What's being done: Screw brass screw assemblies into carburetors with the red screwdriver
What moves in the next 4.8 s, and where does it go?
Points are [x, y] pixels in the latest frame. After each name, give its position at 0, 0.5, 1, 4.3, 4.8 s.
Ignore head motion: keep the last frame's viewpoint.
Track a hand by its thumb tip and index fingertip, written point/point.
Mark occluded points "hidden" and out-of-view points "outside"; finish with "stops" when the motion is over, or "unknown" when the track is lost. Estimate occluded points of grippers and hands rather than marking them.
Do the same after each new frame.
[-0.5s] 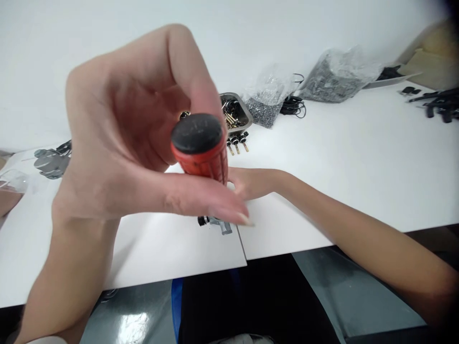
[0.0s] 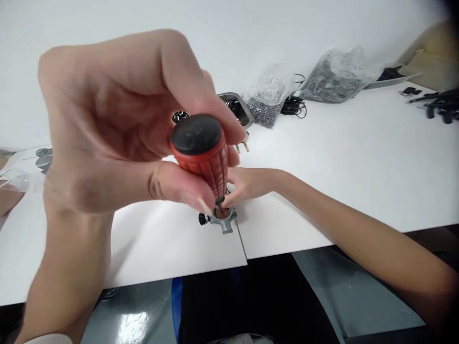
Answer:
red screwdriver: hidden hidden hidden [210, 142] [173, 141]

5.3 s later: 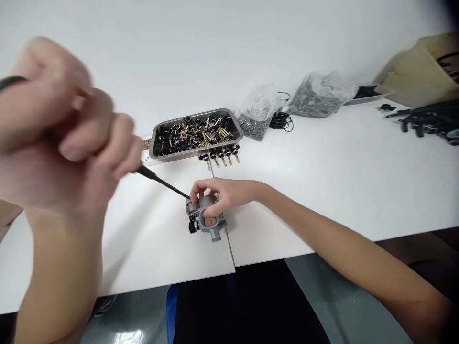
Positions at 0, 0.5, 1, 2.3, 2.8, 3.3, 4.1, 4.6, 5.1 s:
red screwdriver: [140, 169] [158, 170] [163, 174] [158, 181] [160, 181] [159, 180] [163, 173] [161, 170] [166, 169]
gray metal carburetor: [207, 215] [207, 216] [195, 220] hidden hidden [378, 144] stops
left hand: [86, 92]/[79, 111] [139, 151]/[140, 162] [148, 161]/[149, 163] [142, 167]/[144, 170] [143, 168]/[144, 169] [142, 168]/[145, 168] [157, 179]/[150, 177] [149, 172]/[147, 174] [61, 153]/[56, 149]
right hand: [205, 216]/[195, 204] [206, 217]/[196, 205] [196, 233]/[188, 215] unknown

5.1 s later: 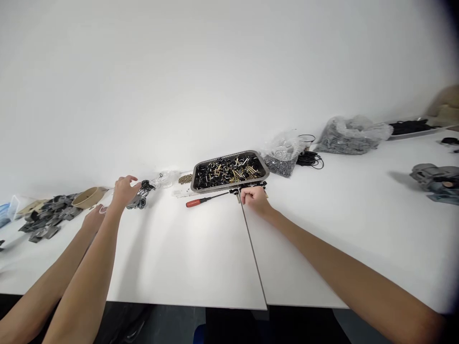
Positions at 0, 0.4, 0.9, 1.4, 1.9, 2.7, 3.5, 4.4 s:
gray metal carburetor: [137, 200] [132, 204] [149, 202] [223, 219] [230, 234] [234, 253] [240, 258] [232, 249]
left hand: [142, 185]/[139, 183] [139, 200]/[130, 198] [159, 198]/[152, 194] [234, 228]/[234, 216] [237, 247]/[243, 243] [236, 247]/[227, 237] [217, 249]/[239, 267] [223, 203]/[223, 203]
right hand: [250, 199]/[244, 205] [249, 199]/[244, 205] [250, 199]/[244, 204] [249, 199]/[243, 205] [249, 199]/[243, 205] [249, 199]/[243, 205] [257, 192]/[249, 194] [237, 199]/[238, 202]

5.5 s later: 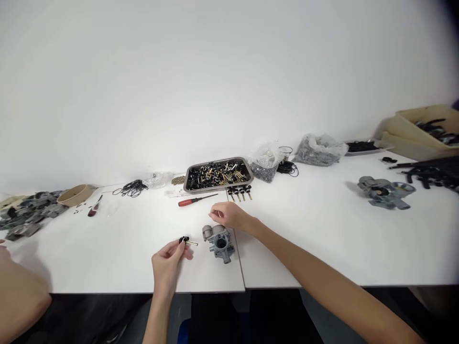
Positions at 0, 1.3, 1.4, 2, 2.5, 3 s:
brass screw assembly with black head: [188, 241] [186, 264] [188, 265] [187, 258] [190, 261] [189, 257]
left hand: [184, 239]/[185, 242] [187, 266]/[191, 267] [188, 268]/[191, 266] [186, 262]/[189, 255] [188, 267]/[191, 258] [188, 268]/[189, 252]
right hand: [211, 216]/[214, 220] [210, 228]/[210, 222] stops

